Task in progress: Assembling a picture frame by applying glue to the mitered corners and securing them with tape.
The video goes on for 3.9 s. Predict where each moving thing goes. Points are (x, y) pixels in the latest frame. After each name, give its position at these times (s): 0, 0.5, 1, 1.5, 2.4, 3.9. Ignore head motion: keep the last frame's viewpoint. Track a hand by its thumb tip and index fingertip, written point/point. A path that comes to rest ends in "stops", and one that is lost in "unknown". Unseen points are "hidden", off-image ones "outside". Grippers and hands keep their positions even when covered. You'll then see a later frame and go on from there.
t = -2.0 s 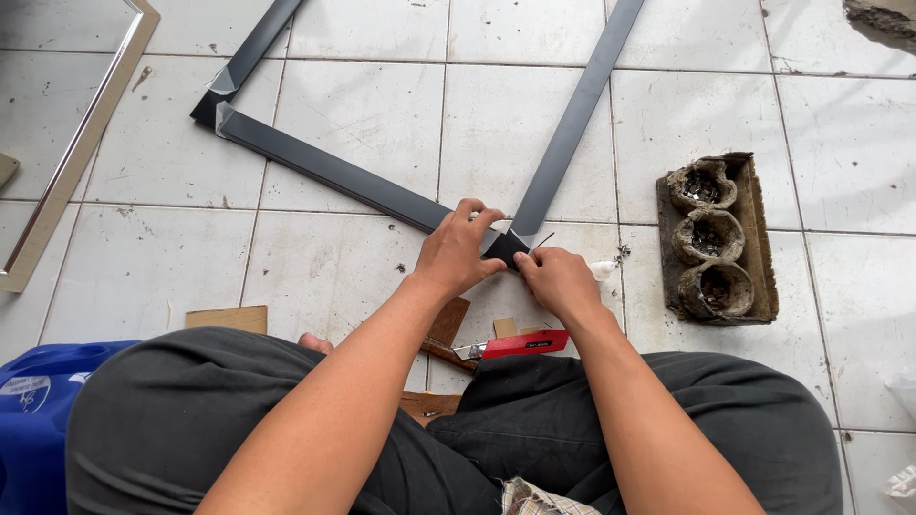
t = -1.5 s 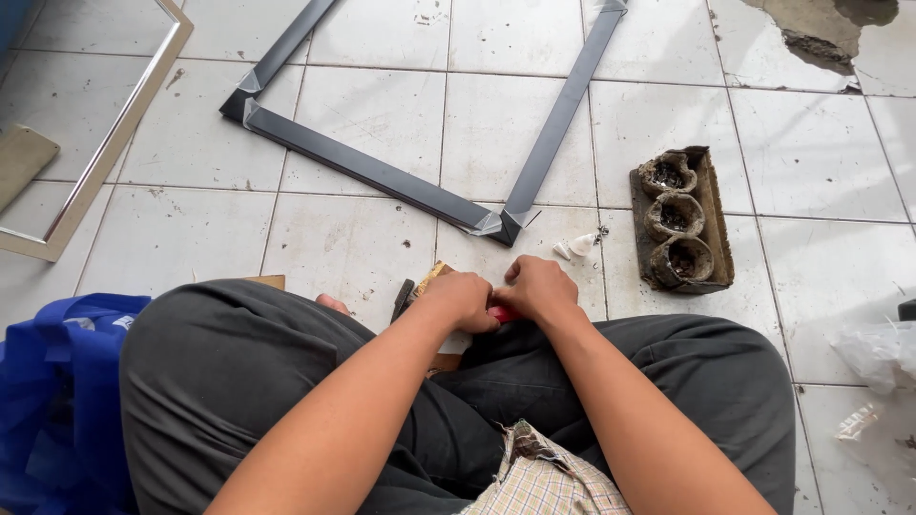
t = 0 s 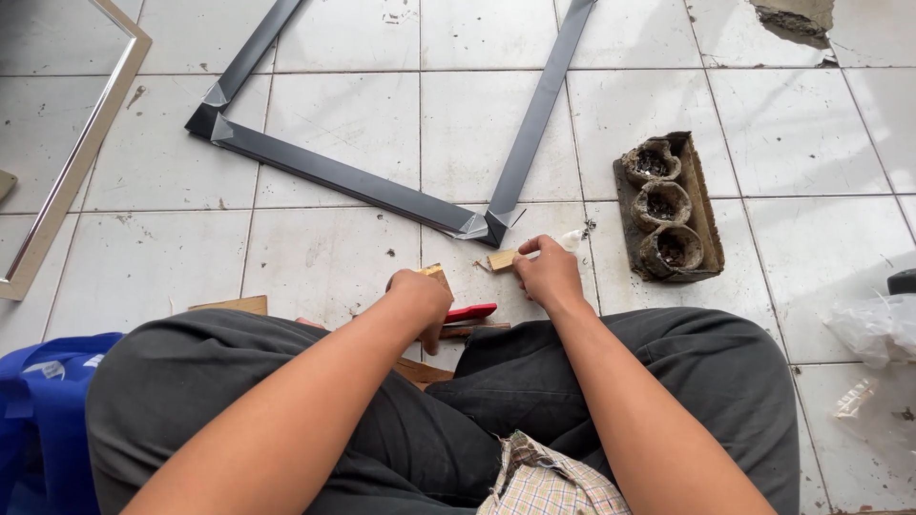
small tan wood shim: (502, 260) (495, 259) (496, 270) (482, 281) (510, 251) hidden
left hand: (425, 340)/(426, 312) (453, 235)/(501, 201) (470, 237)/(500, 227) (464, 234)/(499, 224) (462, 233)/(494, 228) (461, 240)/(498, 227)
right hand: (519, 262)/(524, 257) (510, 267)/(512, 249) (508, 283)/(513, 260) (510, 276)/(505, 271) (522, 248)/(521, 253) (496, 256)/(509, 224)

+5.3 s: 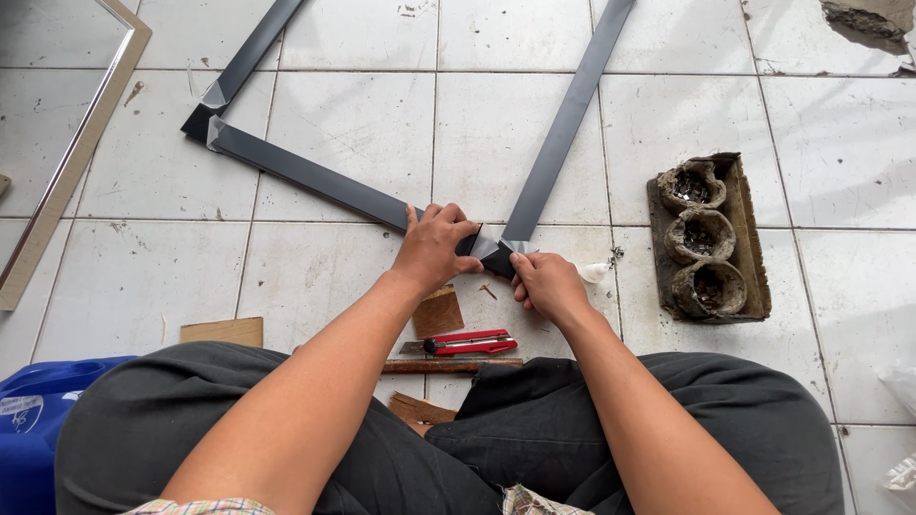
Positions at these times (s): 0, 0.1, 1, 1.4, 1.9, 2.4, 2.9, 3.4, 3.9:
left hand: (477, 267)/(475, 232) (477, 267)/(477, 233) (481, 268)/(486, 237) (480, 264)/(486, 234) (485, 268)/(488, 234) (486, 263)/(485, 232) (487, 263)/(520, 230) (489, 262)/(518, 252) (489, 261)/(519, 249)
right hand: (520, 261)/(512, 288) (520, 261)/(512, 287) (519, 260)/(515, 287) (518, 258)/(513, 285) (517, 258)/(516, 287) (518, 255)/(513, 284) (519, 278)/(519, 284) (523, 300)/(523, 290) (531, 300)/(543, 267)

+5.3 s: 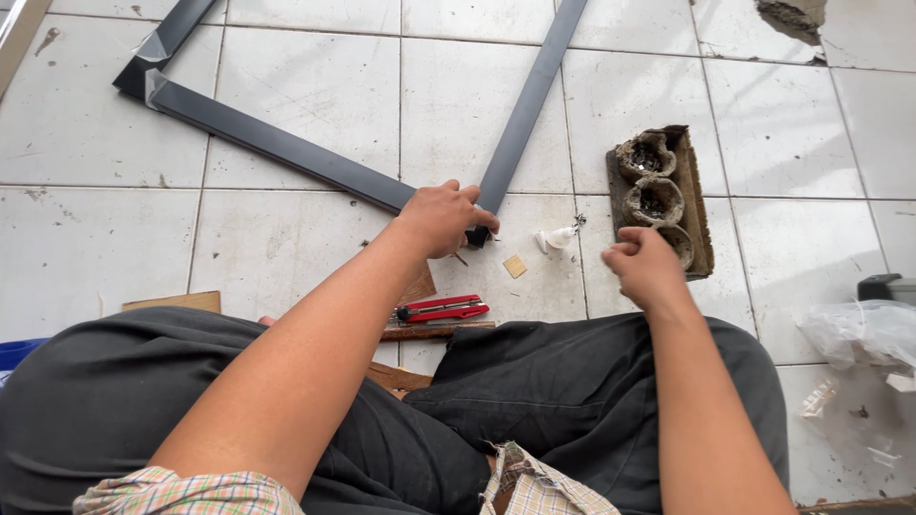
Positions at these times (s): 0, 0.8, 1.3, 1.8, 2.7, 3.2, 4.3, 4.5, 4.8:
small white glue bottle: (558, 239) (546, 250) (507, 275) (497, 272) (494, 268) (494, 267) (493, 265) (493, 265) (524, 249)
right hand: (606, 258)/(625, 237) (542, 257)/(548, 260) (499, 288)/(514, 287) (493, 287)/(511, 288) (493, 285)/(510, 288) (494, 282)/(509, 287) (493, 281)/(508, 286) (491, 281)/(508, 286) (516, 259)/(531, 263)

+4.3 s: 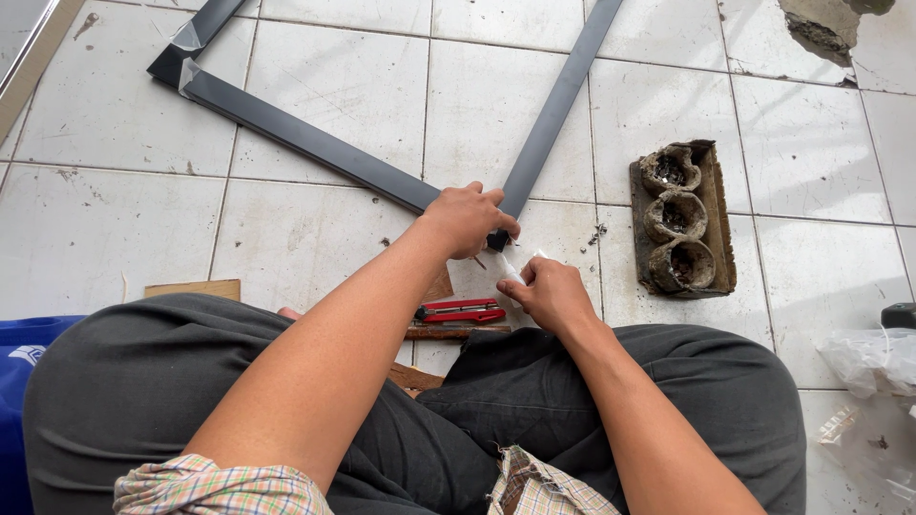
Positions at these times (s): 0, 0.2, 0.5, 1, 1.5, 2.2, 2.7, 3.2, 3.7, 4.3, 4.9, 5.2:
red utility knife: (459, 312) (459, 312) (459, 312) (459, 312) (459, 312) (459, 312) (459, 312) (452, 311) (521, 291) (553, 262) stops
small white glue bottle: (510, 270) (509, 271) (541, 256) (578, 226) stops
right hand: (508, 287)/(522, 293) (506, 287)/(522, 293) (532, 266)/(547, 270) (569, 238)/(580, 222) (590, 241)/(607, 223) (523, 261)/(528, 255) (540, 258)/(534, 248) (473, 311)/(469, 297) (545, 291)/(545, 282) (542, 267)/(559, 271) (536, 259)/(560, 270) (534, 259)/(560, 270)

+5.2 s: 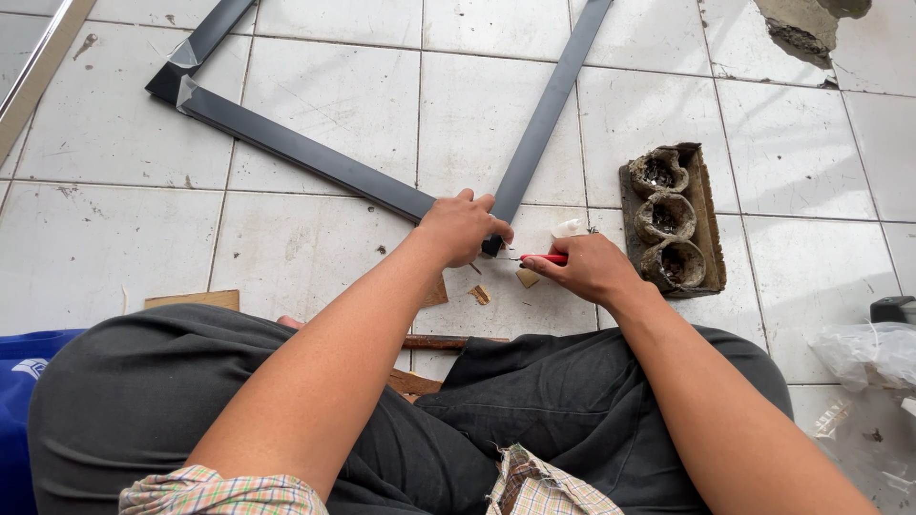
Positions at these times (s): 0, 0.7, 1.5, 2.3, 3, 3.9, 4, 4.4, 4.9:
red utility knife: (545, 259) (617, 215) (637, 197) (554, 247) (548, 245) (546, 246) (546, 246) (541, 247) (515, 293)
right hand: (528, 262)/(554, 273) (575, 239)/(596, 208) (600, 217)/(616, 217) (531, 249)/(554, 259) (523, 250)/(549, 256) (519, 253)/(547, 257) (519, 254)/(547, 257) (516, 254)/(547, 257) (513, 302)/(520, 285)

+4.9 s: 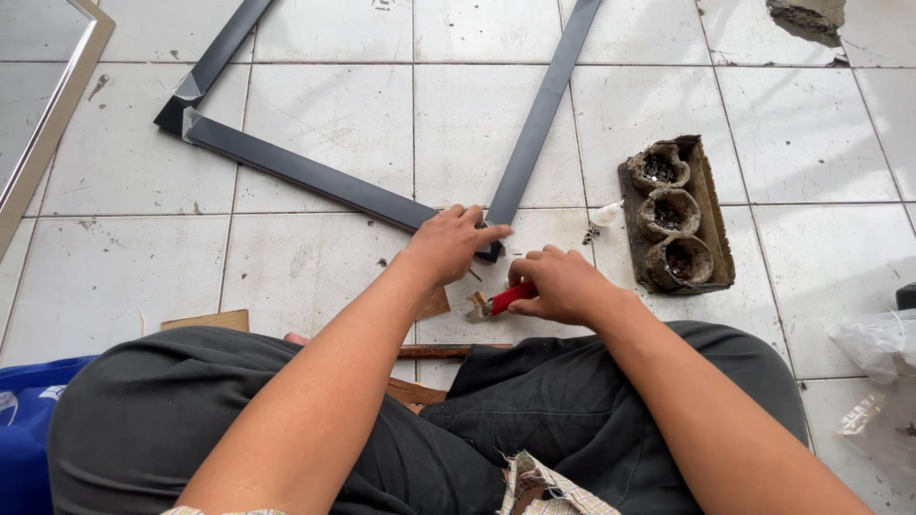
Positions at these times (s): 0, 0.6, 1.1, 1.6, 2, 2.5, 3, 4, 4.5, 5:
red utility knife: (511, 298) (511, 333) stops
brown square wood piece: (435, 303) (400, 295) (409, 295) (407, 293) (424, 305) stops
dark gray picture frame: (325, 182) (325, 182) (325, 182) (325, 182) (325, 182) (321, 179) (310, 181) (325, 162) stops
left hand: (468, 253)/(503, 231) (455, 288)/(442, 273) (473, 287)/(444, 262) (470, 281)/(439, 264) (459, 256)/(445, 248) (479, 259)/(459, 241) (427, 237)/(422, 238) (459, 263)/(459, 226) (462, 267)/(453, 227) (477, 271)/(457, 228)
right hand: (512, 306)/(519, 289) (526, 266)/(523, 246) (517, 264)/(518, 245) (525, 268)/(529, 248) (532, 245)/(533, 235) (486, 204)/(506, 217) (493, 239)/(496, 227) (507, 197)/(497, 188) (494, 211)/(495, 192) (492, 211)/(495, 191)

